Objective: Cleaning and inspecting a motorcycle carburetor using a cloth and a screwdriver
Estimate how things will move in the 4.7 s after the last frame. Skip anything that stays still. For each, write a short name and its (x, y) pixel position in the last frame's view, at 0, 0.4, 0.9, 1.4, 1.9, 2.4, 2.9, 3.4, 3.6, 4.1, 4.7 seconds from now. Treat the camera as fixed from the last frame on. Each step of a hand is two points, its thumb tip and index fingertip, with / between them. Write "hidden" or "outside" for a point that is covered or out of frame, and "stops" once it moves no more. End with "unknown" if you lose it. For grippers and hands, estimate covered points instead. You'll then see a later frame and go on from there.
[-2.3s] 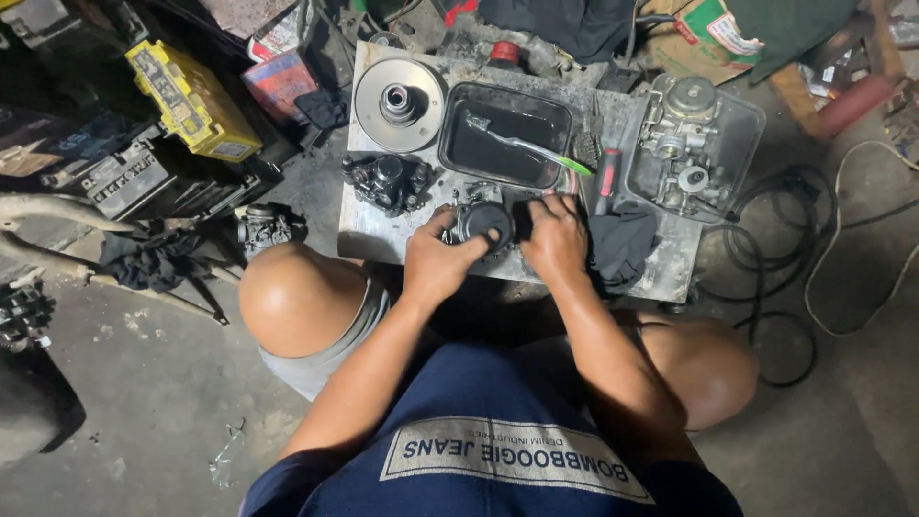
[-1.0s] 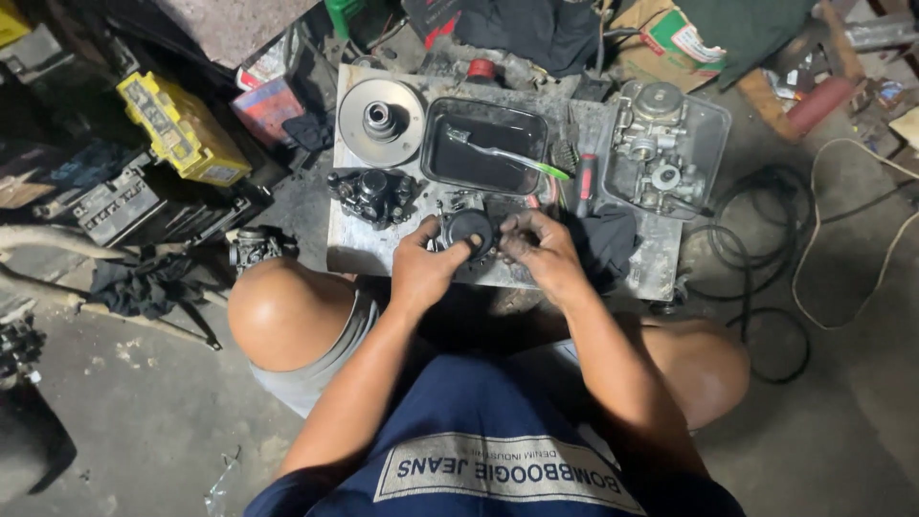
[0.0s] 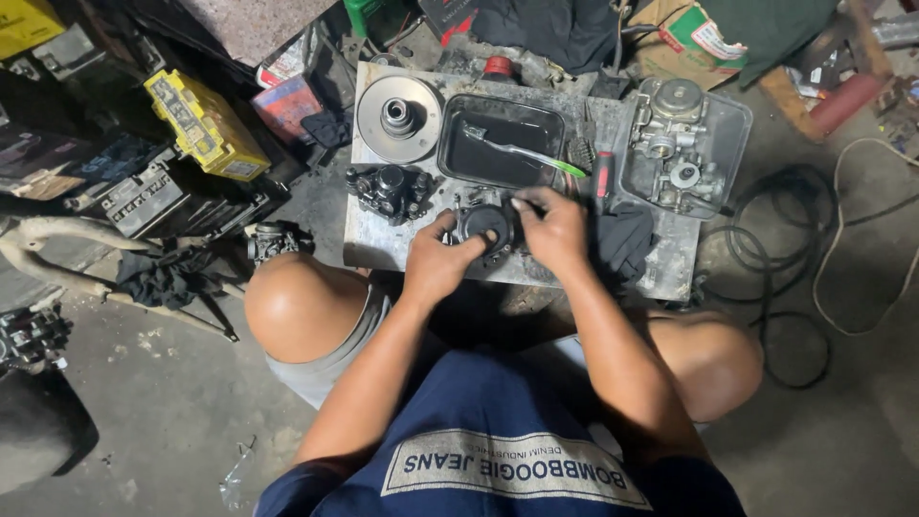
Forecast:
carburetor with round black cap: (485, 230) (490, 229) (489, 228) (491, 225) (490, 224) (531, 228) stops
red and black screwdriver: (603, 181) (603, 181) (603, 181) (603, 181) (603, 181) (603, 181) (607, 181) (611, 193) (618, 178) (662, 164) (654, 176)
dark cleaning cloth: (625, 241) (625, 241) (625, 241) (625, 241) (625, 241) (586, 266) (602, 267) (643, 249) stops
left hand: (483, 240)/(468, 227) (489, 241)/(475, 225) (499, 240)/(476, 225) (498, 240)/(478, 216) (483, 235)/(473, 219) (527, 249)/(516, 228) (522, 244)/(512, 228) (518, 246)/(509, 229) (531, 243)/(501, 210) (532, 244)/(503, 211) (533, 248)/(512, 215)
right hand: (516, 205)/(516, 194) (502, 191)/(505, 184) (484, 203)/(491, 194) (481, 203)/(493, 189) (497, 196)/(514, 175) (604, 205)/(607, 200) (590, 231)/(616, 201) (612, 225)/(632, 198) (627, 207)/(632, 174) (653, 171)/(654, 164) (655, 175)/(665, 157)

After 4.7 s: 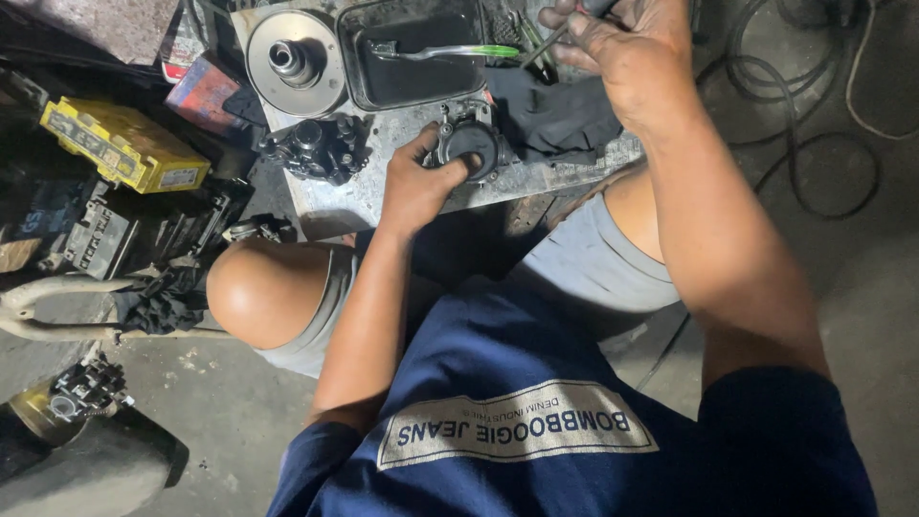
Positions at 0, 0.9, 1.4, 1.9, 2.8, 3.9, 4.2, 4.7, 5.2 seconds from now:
red and black screwdriver: (574, 20) (556, 34) (546, 39) (539, 50) (532, 56) (562, 64) (551, 67) (538, 121) (533, 126)
right hand: (576, 19)/outside (565, 23)/(559, 4) (564, 27)/(562, 12) (571, 27)/(562, 8) (579, 20)/(560, 6) (511, 115)/(519, 87) (503, 121)/(512, 93) (500, 163)/(508, 117) (483, 169)/(590, 101)

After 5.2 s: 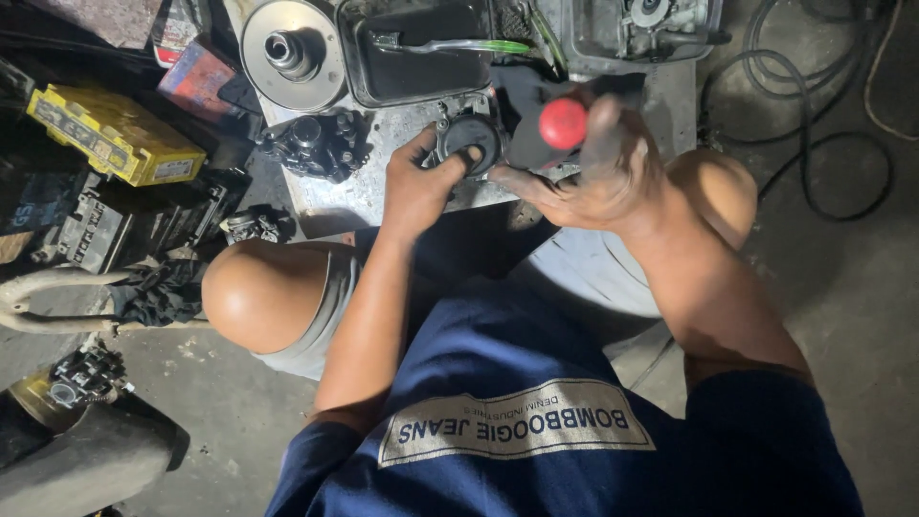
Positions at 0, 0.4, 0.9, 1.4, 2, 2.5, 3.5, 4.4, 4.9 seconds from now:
red and black screwdriver: (546, 135) (555, 132) (544, 155) (540, 167) (550, 174) (546, 173) (547, 177) (540, 163) (539, 158)
left hand: (470, 152)/(467, 131) (470, 150)/(443, 127) (469, 149)/(441, 129) (470, 148)/(434, 129) (471, 149)/(434, 128) (472, 149)/(434, 128) (462, 160)/(450, 142) stops
right hand: (490, 173)/(610, 114) (552, 164)/(577, 93) (561, 206)/(565, 116) (515, 196)/(554, 134) (526, 216)/(556, 146) (526, 216)/(559, 161) (534, 210)/(537, 160) (525, 201)/(542, 133) (520, 191)/(541, 127)

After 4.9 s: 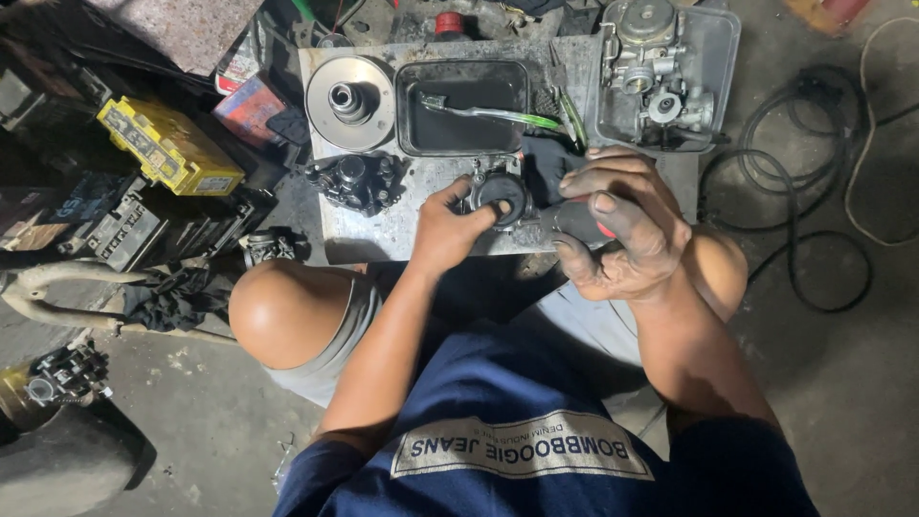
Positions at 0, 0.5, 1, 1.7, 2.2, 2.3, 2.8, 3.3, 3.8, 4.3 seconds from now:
red and black screwdriver: (577, 221) (581, 217) (584, 214) (582, 204) (579, 206) (590, 210) (593, 164) (564, 154) (549, 157) (541, 152)
right hand: (555, 246)/(584, 198) (561, 248)/(588, 193) (558, 242)/(593, 183) (547, 226)/(617, 138) (532, 227)/(568, 158) (542, 236)/(586, 163) (525, 185)/(601, 117) (508, 178)/(569, 107) (494, 169)/(556, 120) (499, 175)/(578, 119)

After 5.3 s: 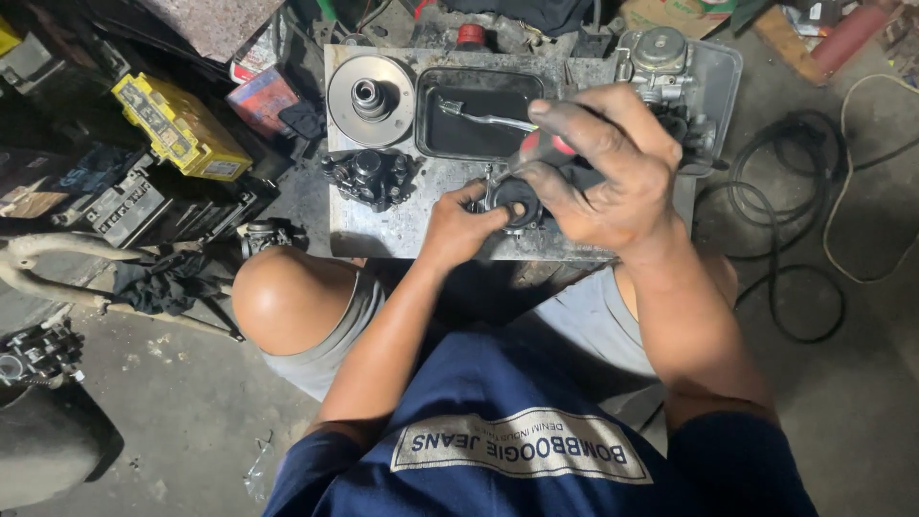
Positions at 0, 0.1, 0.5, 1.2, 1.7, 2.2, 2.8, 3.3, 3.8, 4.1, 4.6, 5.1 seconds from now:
red and black screwdriver: (546, 149) (545, 149) (544, 160) (549, 161) (555, 167) (554, 162) (556, 160) (563, 162) (560, 167) (563, 158) stops
right hand: (523, 161)/(538, 107) (511, 170)/(545, 103) (530, 173)/(538, 122) (540, 181)/(548, 123) (532, 178)/(559, 125) (528, 172)/(557, 122) (538, 175)/(565, 116) (546, 195)/(585, 105) (527, 179)/(569, 125) (538, 183)/(582, 105) (528, 171)/(578, 111) (528, 171)/(571, 114)

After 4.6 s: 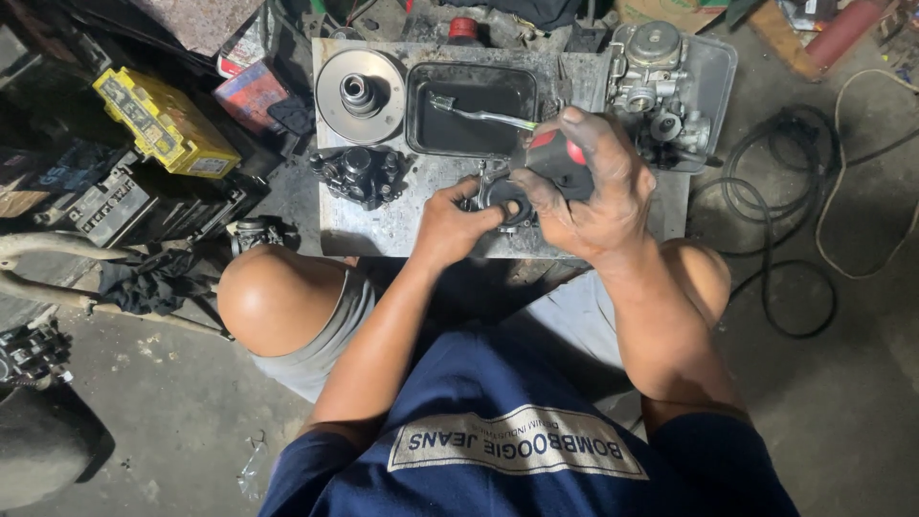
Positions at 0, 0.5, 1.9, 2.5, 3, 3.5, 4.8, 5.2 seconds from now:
red and black screwdriver: (554, 154) (555, 151) (561, 149) (571, 144) (630, 156) (622, 180) (612, 193) (604, 210)
right hand: (520, 169)/(570, 109) (520, 170)/(563, 111) (519, 168)/(596, 105) (524, 173)/(565, 113) (573, 188)/(626, 118) (566, 210)/(610, 149) (565, 217)/(600, 166) (547, 225)/(576, 195)

